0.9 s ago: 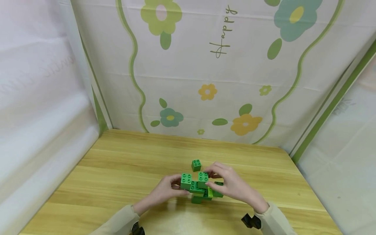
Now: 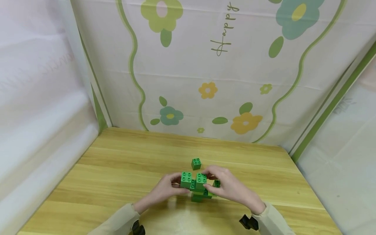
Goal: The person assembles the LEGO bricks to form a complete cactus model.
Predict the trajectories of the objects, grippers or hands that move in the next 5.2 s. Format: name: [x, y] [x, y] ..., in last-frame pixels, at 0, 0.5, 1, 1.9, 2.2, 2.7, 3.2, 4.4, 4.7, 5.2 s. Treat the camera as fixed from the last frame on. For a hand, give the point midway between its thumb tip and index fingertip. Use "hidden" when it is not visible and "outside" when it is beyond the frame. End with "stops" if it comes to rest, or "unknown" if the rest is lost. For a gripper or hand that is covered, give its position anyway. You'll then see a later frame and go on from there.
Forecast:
right hand: [202, 183] [202, 185] [202, 185] [203, 183] [206, 179] [206, 168] [206, 164] [199, 163] stops

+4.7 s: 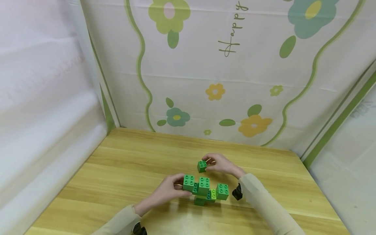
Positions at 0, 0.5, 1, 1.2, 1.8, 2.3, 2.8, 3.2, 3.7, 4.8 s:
green square LEGO brick: [202, 166] [204, 167] [207, 168] [208, 168] [210, 167] [210, 168] [209, 173] [207, 177] stops
right hand: [204, 166] [206, 166] [209, 168] [211, 168] [213, 167] [213, 168] [212, 173] [209, 176] [208, 178] [207, 182]

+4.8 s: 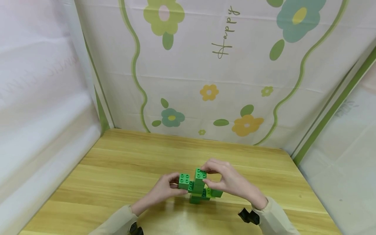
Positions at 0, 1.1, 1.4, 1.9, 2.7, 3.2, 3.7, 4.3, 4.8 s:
green LEGO cactus assembly: [197, 195] [197, 195] [197, 195] [198, 194] [198, 195] [198, 192] [198, 188] [198, 184] [198, 181]
green square LEGO brick: [199, 185] [199, 185] [199, 185] [199, 185] [200, 185] [200, 181] [200, 176] [200, 170] [199, 167]
green square LEGO brick: [200, 176] [201, 177] [201, 177] [200, 177] [201, 177] [201, 173] [202, 166] [201, 158] [200, 156]
left hand: [187, 189] [187, 188] [187, 188] [187, 189] [187, 189] [187, 185] [188, 181] [188, 175] [188, 174]
right hand: [202, 180] [203, 182] [202, 181] [209, 178] [218, 190] [218, 187] [218, 182] [218, 175] [218, 173]

